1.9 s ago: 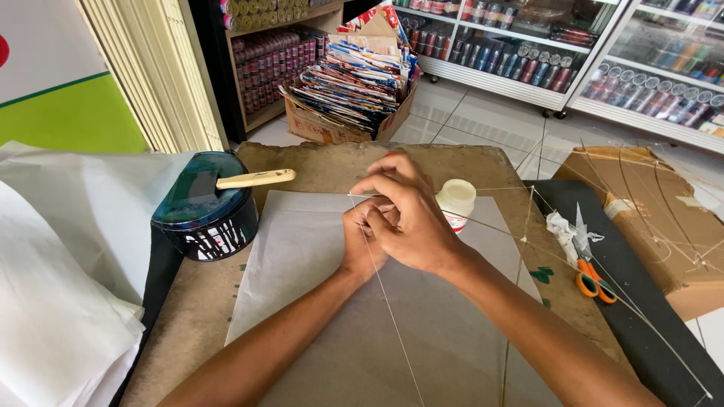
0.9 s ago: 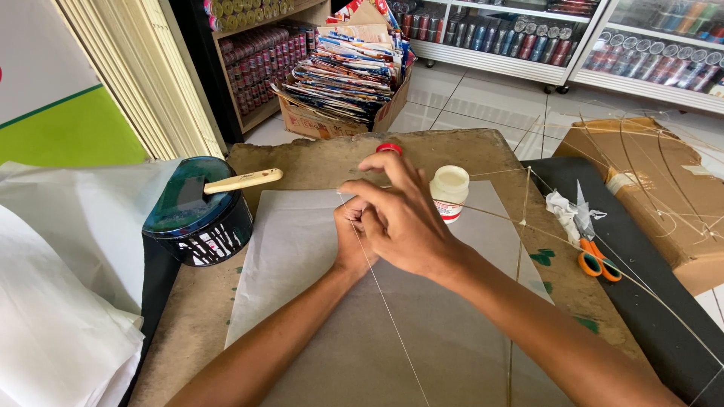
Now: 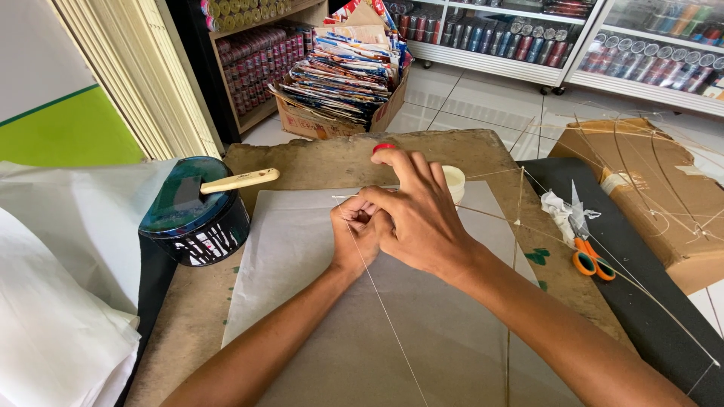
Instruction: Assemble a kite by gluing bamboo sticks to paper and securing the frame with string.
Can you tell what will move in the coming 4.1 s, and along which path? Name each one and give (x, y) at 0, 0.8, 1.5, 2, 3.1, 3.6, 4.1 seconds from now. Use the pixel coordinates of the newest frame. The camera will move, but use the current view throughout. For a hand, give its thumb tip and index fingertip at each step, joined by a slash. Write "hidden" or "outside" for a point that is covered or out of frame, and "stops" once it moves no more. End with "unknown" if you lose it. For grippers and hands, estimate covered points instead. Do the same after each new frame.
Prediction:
left hand: (384, 211)/(384, 203) (400, 215)/(387, 215) (394, 211)/(385, 219) (395, 203)/(388, 216) (395, 209)/(393, 209) (391, 207)/(397, 200) (391, 215)/(389, 213)
right hand: (389, 214)/(369, 208) (380, 221)/(348, 206) (376, 223)/(342, 200) (386, 214)/(358, 201) (379, 211)/(356, 201) (387, 209)/(371, 200) (375, 219)/(342, 207)

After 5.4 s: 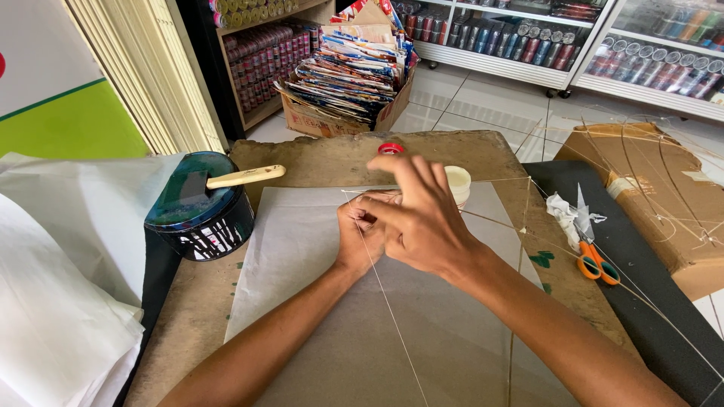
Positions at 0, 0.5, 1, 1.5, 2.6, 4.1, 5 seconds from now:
bamboo kite frame with string: (515, 305) (516, 307) (516, 306) (516, 307) (495, 313) (486, 304) (468, 283)
white glue jar with red label: (457, 189) (457, 189) (457, 189) (457, 189) (457, 189) (467, 134) (526, 217)
left hand: (402, 205)/(397, 208) (392, 206)/(400, 203) (398, 202)/(403, 194) (402, 202)/(399, 204) (393, 194)/(394, 191) (389, 186)/(389, 194) (318, 134)/(319, 123)
right hand: (398, 218)/(364, 209) (393, 212)/(367, 197) (396, 215)/(363, 190) (393, 226)/(368, 203) (451, 173)/(445, 126) (464, 123)/(487, 54) (462, 144)/(445, 61)

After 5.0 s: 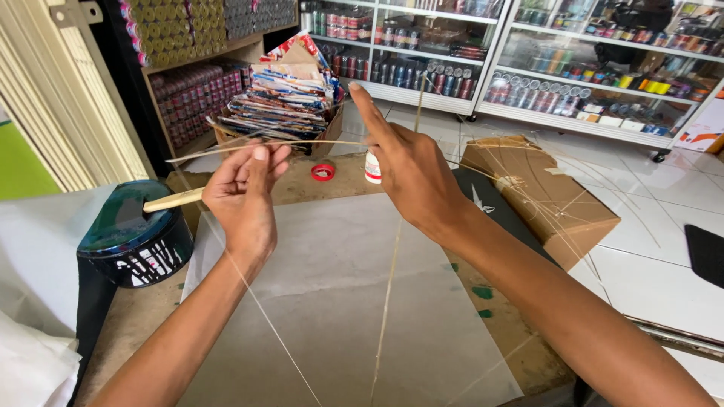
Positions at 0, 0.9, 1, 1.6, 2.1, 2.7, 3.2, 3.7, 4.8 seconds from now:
bamboo kite frame with string: (394, 254) (388, 209) (385, 212) (301, 195) (384, 217) (411, 235) (398, 257) (386, 286) (390, 302)
left hand: (263, 149)/(262, 140) (388, 114)/(391, 116) (385, 109)/(392, 108) (327, 69)/(325, 60) (317, 94)/(320, 100) (315, 155)/(317, 157) (292, 181)/(294, 187) (286, 210)/(291, 211) (291, 242)/(298, 243)
right hand: (376, 149)/(352, 89) (346, 90)/outside (343, 87)/outside (307, 24)/outside (355, 58)/outside (356, 130)/(377, 81) (437, 190)/(441, 165) (412, 210)/(413, 182) (379, 277)/(367, 267)

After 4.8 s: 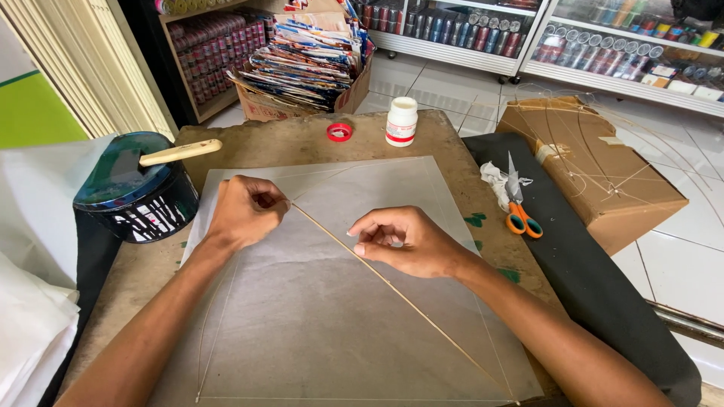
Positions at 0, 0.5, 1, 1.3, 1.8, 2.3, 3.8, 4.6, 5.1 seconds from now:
right hand: (362, 250)/(349, 239) (362, 262)/(349, 243) (365, 265)/(353, 244) (367, 267)/(353, 245) (364, 270)/(350, 249) (363, 267)/(352, 249) (344, 251)/(327, 228) (351, 254)/(337, 238) (354, 254)/(338, 238)

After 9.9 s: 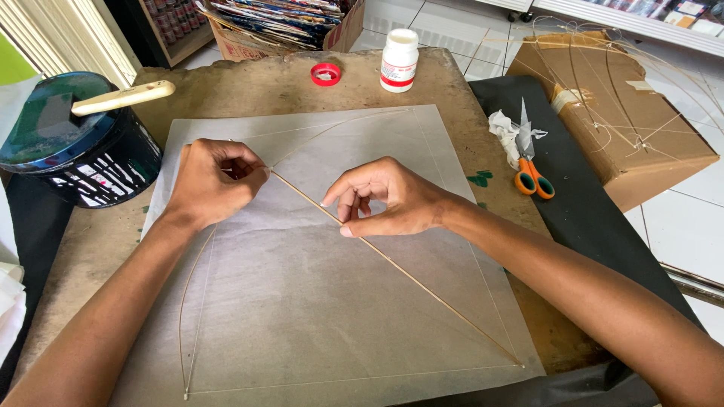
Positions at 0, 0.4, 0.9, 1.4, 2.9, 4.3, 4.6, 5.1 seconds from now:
bamboo kite frame with string: (378, 250) (375, 249) (376, 253) (374, 255) (380, 262) (380, 264) (381, 265) (385, 269)
left hand: (258, 175)/(263, 176) (259, 175)/(263, 178) (260, 179)/(264, 182) (261, 180)/(264, 184) (265, 187)/(263, 195) (260, 185)/(251, 196) (258, 187)/(252, 201) (271, 198)/(271, 202)
right hand: (348, 232)/(324, 208) (348, 234)/(324, 210) (348, 238)/(324, 214) (346, 241)/(325, 219) (348, 248)/(328, 224) (346, 250)/(322, 222) (346, 251)/(323, 224) (348, 239)/(318, 224)

